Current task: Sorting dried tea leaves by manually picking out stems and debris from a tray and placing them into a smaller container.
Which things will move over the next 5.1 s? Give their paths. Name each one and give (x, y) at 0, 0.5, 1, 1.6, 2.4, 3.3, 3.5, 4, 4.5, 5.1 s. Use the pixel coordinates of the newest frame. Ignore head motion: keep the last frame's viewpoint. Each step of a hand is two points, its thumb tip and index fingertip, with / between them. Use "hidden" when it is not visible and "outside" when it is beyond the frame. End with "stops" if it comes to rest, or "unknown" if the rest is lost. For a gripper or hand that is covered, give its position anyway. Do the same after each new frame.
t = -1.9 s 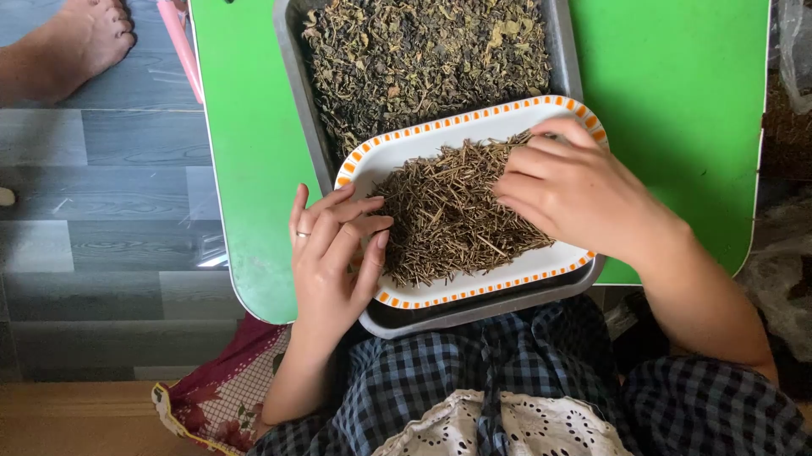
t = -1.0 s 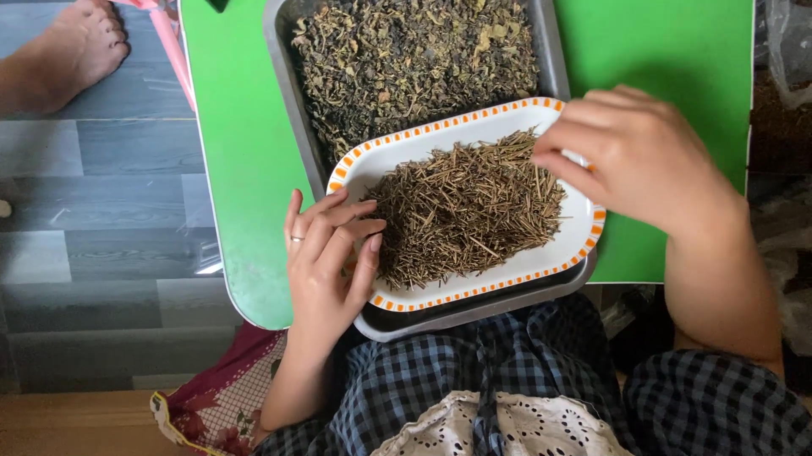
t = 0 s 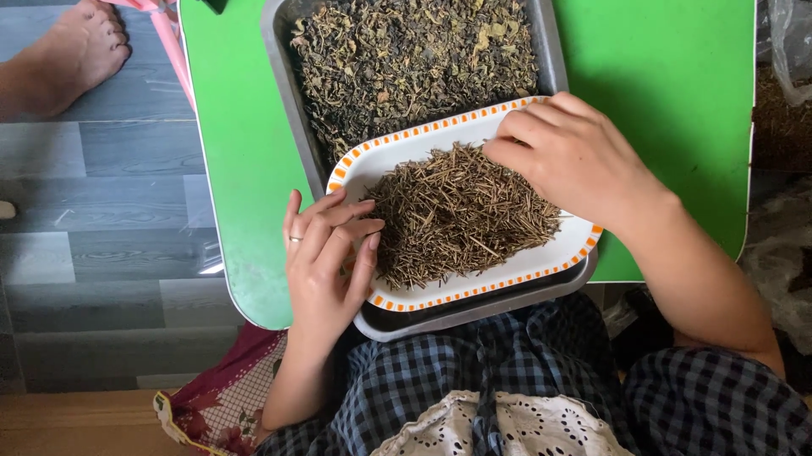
right hand: (528, 148)/(501, 151) (520, 145)/(516, 152) (496, 164)/(508, 167) (583, 201)/(572, 194) (536, 232)/(541, 245) (546, 205)/(535, 201) (544, 180)/(527, 177) (513, 187)/(529, 189) (511, 193)/(527, 187) (524, 176)/(541, 191)

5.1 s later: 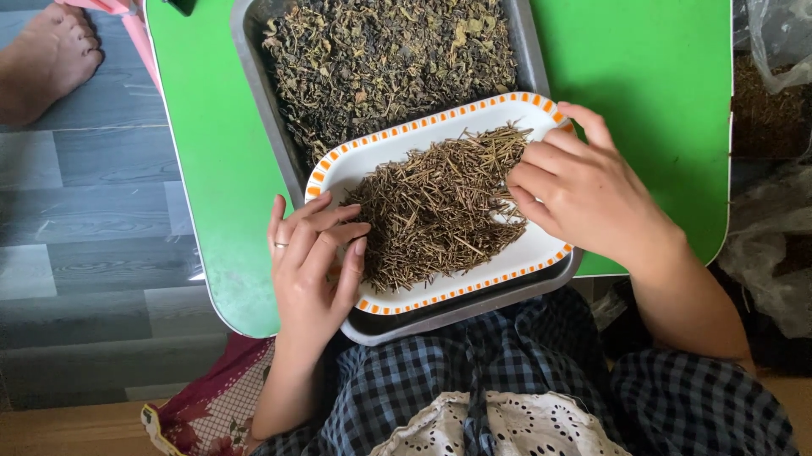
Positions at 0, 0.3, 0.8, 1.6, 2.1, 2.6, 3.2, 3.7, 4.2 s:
pile of brown tea stems: (436, 206) (435, 207) (439, 208) (441, 209) (445, 211) stops
right hand: (510, 176)/(527, 190) (507, 189)/(516, 189) (513, 181)/(532, 191) (513, 193)/(529, 199) (535, 65)/(520, 52) (538, 186)/(524, 184) (555, 178)/(533, 182) (541, 189)/(522, 191) (523, 193)/(503, 187)

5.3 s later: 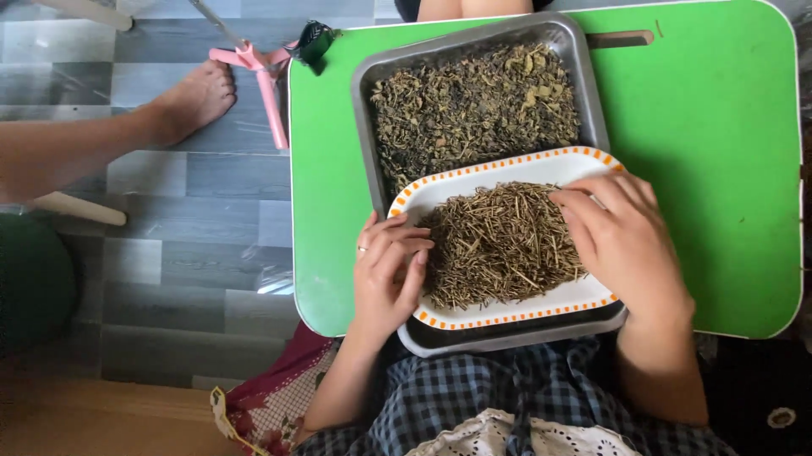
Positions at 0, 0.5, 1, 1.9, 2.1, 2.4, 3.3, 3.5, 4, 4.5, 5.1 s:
right hand: (567, 211)/(555, 198) (570, 194)/(556, 189) (569, 202)/(543, 197) (566, 193)/(539, 184) (566, 201)/(542, 206) (563, 203)/(544, 210) (557, 241)/(541, 226) (535, 278)/(518, 272) (544, 274)/(535, 275) (596, 253)/(583, 259) (555, 256)/(529, 242)

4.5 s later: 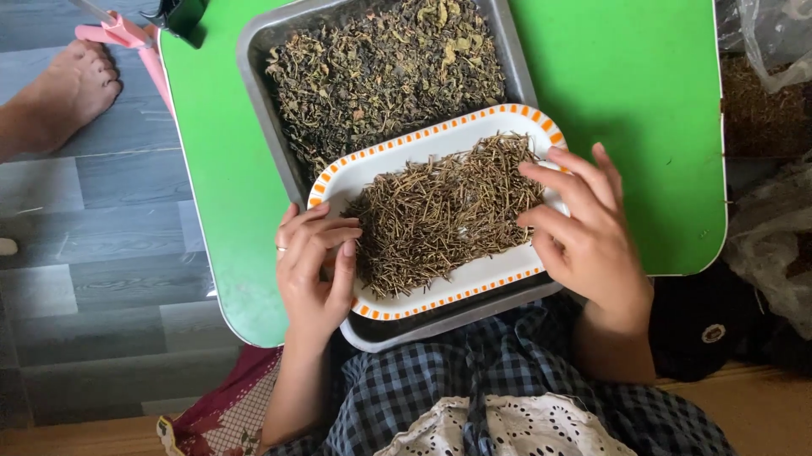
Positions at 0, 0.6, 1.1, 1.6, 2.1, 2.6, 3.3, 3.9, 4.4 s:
right hand: (537, 217)/(525, 225) (499, 226)/(470, 216) (496, 212)/(500, 211) (485, 221)/(486, 211) (526, 224)/(527, 213) (516, 101)/(499, 91) (477, 219)/(460, 210) (447, 222)/(449, 234) (479, 218)/(482, 217)

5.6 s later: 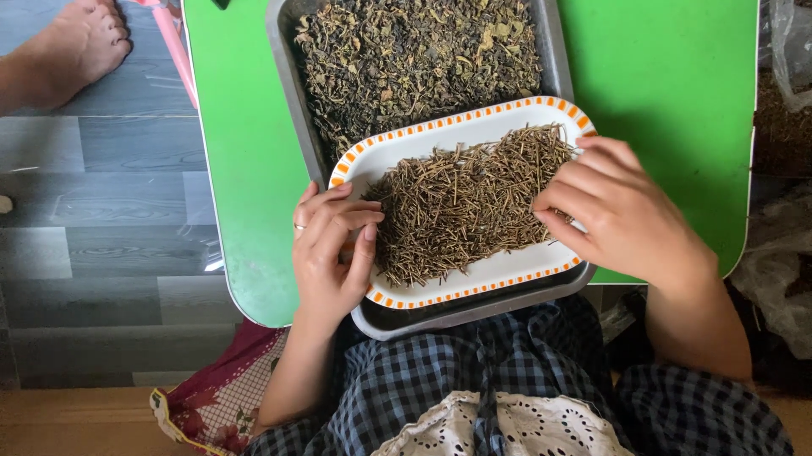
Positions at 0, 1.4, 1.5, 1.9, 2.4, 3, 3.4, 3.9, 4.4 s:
left hand: (370, 225)/(380, 222) (369, 228)/(379, 224) (370, 228)/(380, 224) (371, 227)/(379, 222) (369, 226)/(379, 222) (379, 240)/(382, 228) (438, 313)/(450, 303) (461, 328)/(477, 306) (457, 331)/(470, 318)
right hand: (535, 208)/(541, 210) (499, 198)/(519, 198) (502, 190)/(521, 198) (533, 197)/(541, 195) (542, 195)/(570, 194) (459, 270)/(445, 254) (462, 304)/(504, 282) (488, 373)/(478, 329) (482, 379)/(471, 339)

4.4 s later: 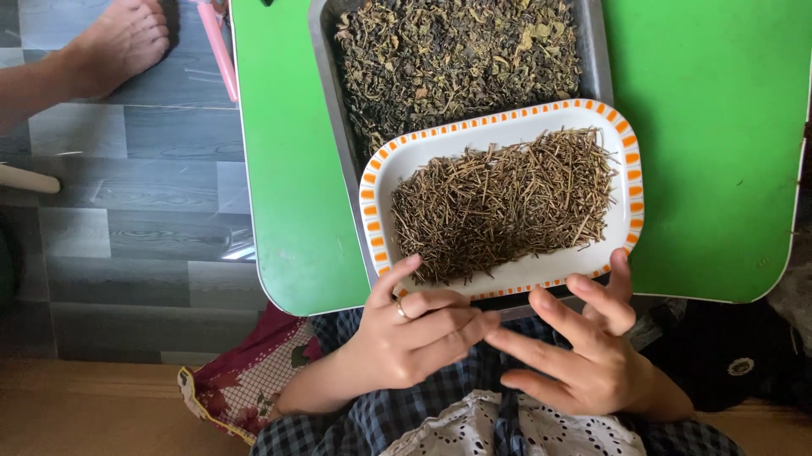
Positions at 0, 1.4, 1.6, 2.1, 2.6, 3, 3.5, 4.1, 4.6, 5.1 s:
left hand: (482, 329)/(496, 317) (389, 227)/(400, 217) stops
right hand: (503, 380)/(494, 338) (501, 203)/(482, 197) (511, 199)/(498, 199) (535, 194)/(513, 194) (569, 196)/(535, 192) (578, 199)/(553, 196) (594, 229)/(589, 196) (633, 313)/(650, 287) (573, 181)/(570, 182) (559, 179)/(566, 190)

